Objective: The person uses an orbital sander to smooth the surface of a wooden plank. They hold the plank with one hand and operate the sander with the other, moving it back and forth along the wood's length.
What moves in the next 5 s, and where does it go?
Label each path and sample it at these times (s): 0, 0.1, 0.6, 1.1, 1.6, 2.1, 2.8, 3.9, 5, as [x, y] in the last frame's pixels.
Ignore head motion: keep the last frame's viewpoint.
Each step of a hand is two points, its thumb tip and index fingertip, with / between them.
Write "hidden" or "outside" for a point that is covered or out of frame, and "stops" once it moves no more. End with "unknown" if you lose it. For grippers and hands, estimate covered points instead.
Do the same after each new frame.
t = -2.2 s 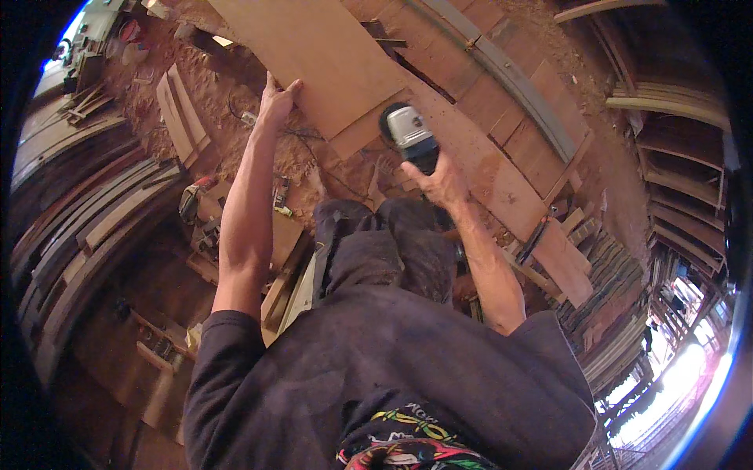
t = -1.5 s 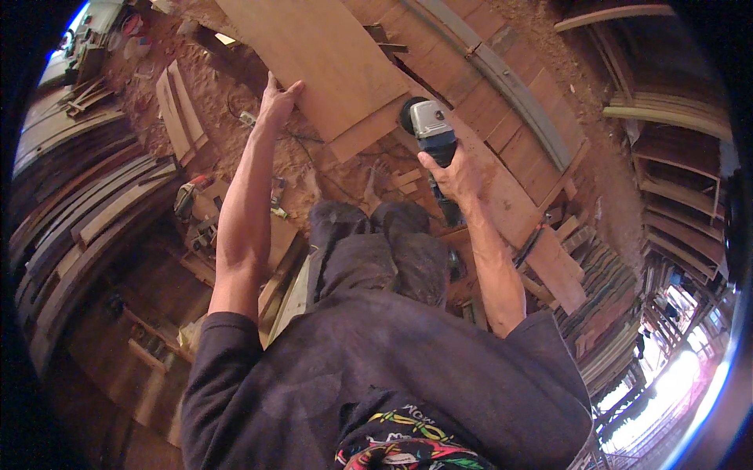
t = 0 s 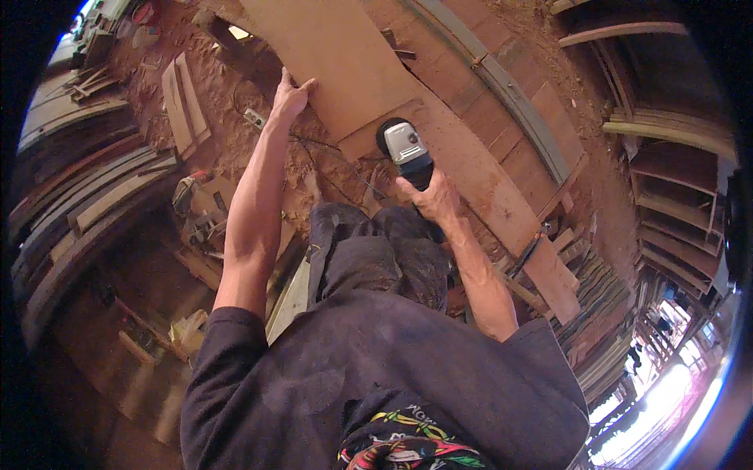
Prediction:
handheld electric disc sander: [413, 162] [423, 158] [414, 159] [500, 159] [510, 175] [515, 179] [521, 186] [526, 182] [530, 184]
wide wooden plank with tenon end: [333, 56] [334, 55] [328, 48] [364, 19] stops
left hand: [313, 79]/[297, 62] [314, 80]/[298, 64] [315, 78]/[300, 61] [362, 101]/[340, 77] [464, 229]/[488, 203] [473, 230]/[489, 199] outside/[578, 451] outside unknown
right hand: [398, 182]/[426, 160] [407, 175]/[433, 156] [400, 177]/[424, 160] [510, 150]/[493, 152] [526, 165]/[501, 158] [533, 173]/[507, 166] [539, 179]/[513, 179] [541, 174]/[517, 176] [540, 172]/[527, 171]

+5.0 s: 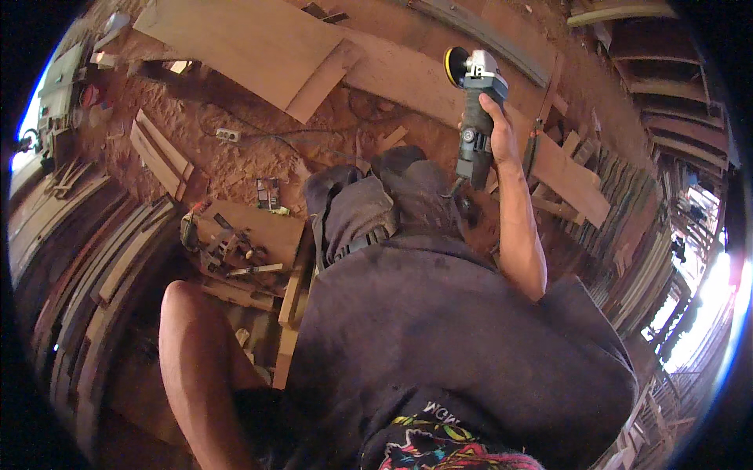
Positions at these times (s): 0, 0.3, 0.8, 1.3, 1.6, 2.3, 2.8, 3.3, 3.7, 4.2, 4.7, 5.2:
handheld electric disc sander: [479, 112] [479, 113] [477, 108] [475, 108] [476, 112] [500, 95] [465, 84] [436, 85] [436, 85] [446, 89] stops
wide wooden plank with tenon end: [249, 43] [249, 43] [249, 43] [249, 43] [249, 43] [249, 43] [232, 36] [232, 33] [228, 32] [231, 42] [222, 33] [190, 26]
right hand: [481, 95]/[471, 100] [484, 97]/[471, 106] [483, 93]/[467, 103] [485, 92]/[470, 101] [484, 88]/[465, 101] [521, 105]/[487, 84] [453, 100]/[478, 77] [434, 112]/[449, 79] [429, 109]/[451, 78] [363, 100]/[375, 87] [350, 54]/[354, 55] [333, 47]/[339, 32]

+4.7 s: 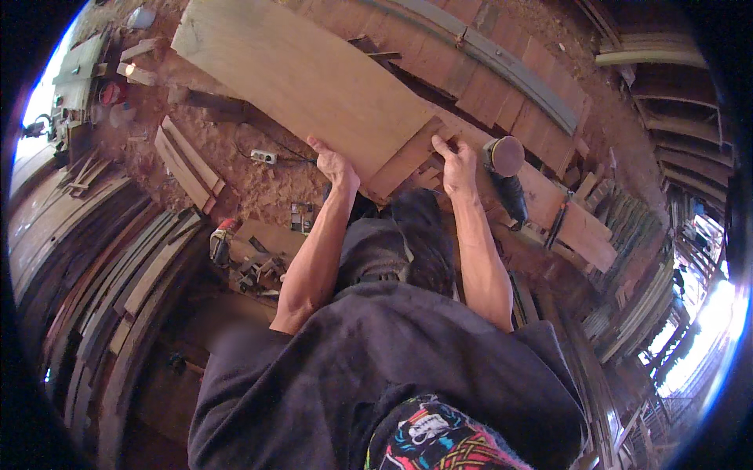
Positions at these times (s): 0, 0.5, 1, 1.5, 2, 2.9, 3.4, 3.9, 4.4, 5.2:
wide wooden plank with tenon end: [306, 85] [290, 87] [306, 88] [316, 91] [307, 103] [273, 153] [260, 156] [283, 135] [272, 108] [308, 89]
left hand: [309, 135]/[336, 131] [284, 49]/[262, 65] [298, 53]/[277, 66] [295, 51]/[276, 66] [276, 85]/[271, 83] [220, 160]/[240, 126] [219, 157]/[237, 123] [230, 145]/[250, 119] [264, 119]/[265, 122] [266, 89]/[231, 116]
right hand: [435, 137]/[436, 136] [439, 153]/[449, 141] [440, 153]/[446, 141] [458, 161]/[458, 156] [427, 147]/[407, 147] [397, 224]/[398, 203] [395, 220]/[400, 209] [403, 207]/[408, 184] [411, 174]/[412, 155] [505, 180]/[534, 170]

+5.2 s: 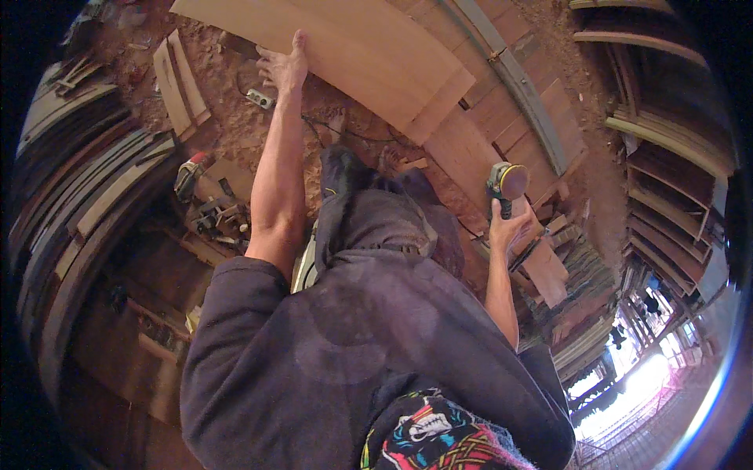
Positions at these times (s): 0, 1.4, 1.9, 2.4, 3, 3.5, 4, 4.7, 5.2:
handheld electric disc sander: [505, 200] [491, 189] [483, 192] [460, 159] [454, 156] [454, 152] [453, 152] [454, 154] [463, 144]
wide wooden plank with tenon end: [347, 49] [401, 68] stops
left hand: [305, 33]/[255, 48] [457, 247]/[470, 199] [466, 255]/[459, 202] [491, 208]/[464, 176] [492, 198]/[468, 172] [487, 191]/[468, 167] [486, 191]/[469, 170] [494, 196]/[465, 170] [494, 190]/[468, 165]
right hand: [495, 198]/[524, 198] [495, 175]/[478, 171] [485, 175]/[475, 171] [449, 184]/[462, 155] [447, 177]/[455, 156] [447, 175]/[457, 152] [448, 175]/[457, 153] [446, 175]/[455, 155] [452, 163]/[463, 146]

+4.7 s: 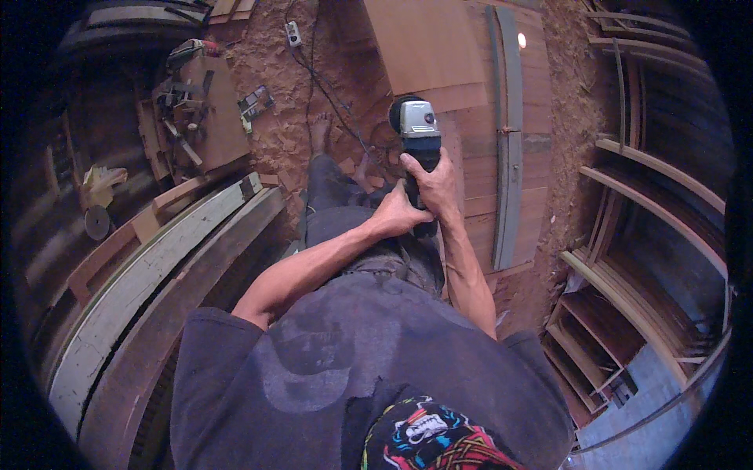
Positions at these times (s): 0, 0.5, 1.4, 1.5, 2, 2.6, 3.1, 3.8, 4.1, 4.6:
handheld electric disc sander: [420, 149] [434, 146] [431, 144] [433, 145] [427, 148] [424, 149] [426, 149] [426, 153] [431, 157] [451, 151]
left hand: [434, 216]/[419, 180] [437, 211]/[424, 179] [442, 210]/[429, 174] [444, 209]/[430, 174] [440, 213]/[422, 177] [436, 214]/[422, 177] [435, 214]/[420, 180] [435, 219]/[420, 182] [437, 221]/[422, 185] [451, 215]/[437, 181]
right hand: [401, 157]/[420, 153] [414, 151]/[432, 150] [414, 151]/[432, 148] [415, 150]/[434, 147] [409, 156]/[428, 152] [404, 159]/[425, 152] [405, 158]/[426, 151] [406, 164]/[428, 158] [410, 164]/[431, 154] [430, 154]/[448, 154]

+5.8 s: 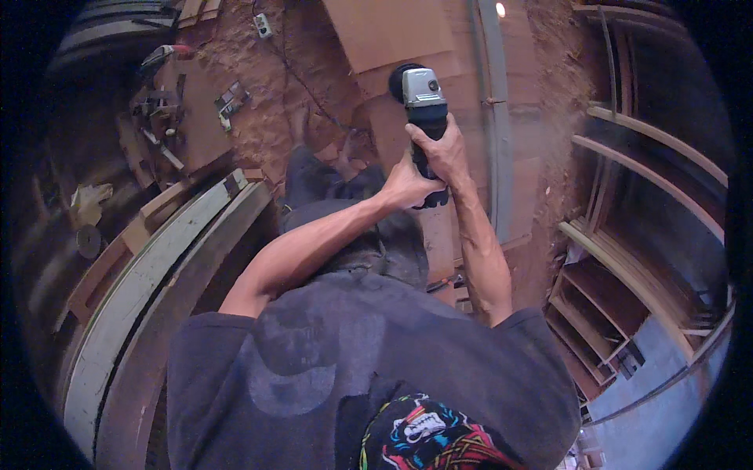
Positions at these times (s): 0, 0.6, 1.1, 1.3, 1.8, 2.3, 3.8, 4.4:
handheld electric disc sander: [426, 120] [457, 108] [471, 105] [473, 104] [473, 107] [430, 111] [401, 117] [415, 115]
left hand: [445, 185]/[426, 147] [473, 172]/[449, 135] [484, 170]/[464, 136] [483, 169]/[462, 138] [481, 170]/[457, 140] [450, 176]/[424, 140] [430, 181]/[407, 148] [438, 180]/[414, 147]
right hand: [407, 127]/[429, 120] [442, 111]/[458, 107] [456, 108]/[469, 105] [458, 107]/[470, 105] [457, 108]/[470, 108] [413, 120]/[433, 112] [380, 131]/[404, 119] [396, 126]/[417, 118]

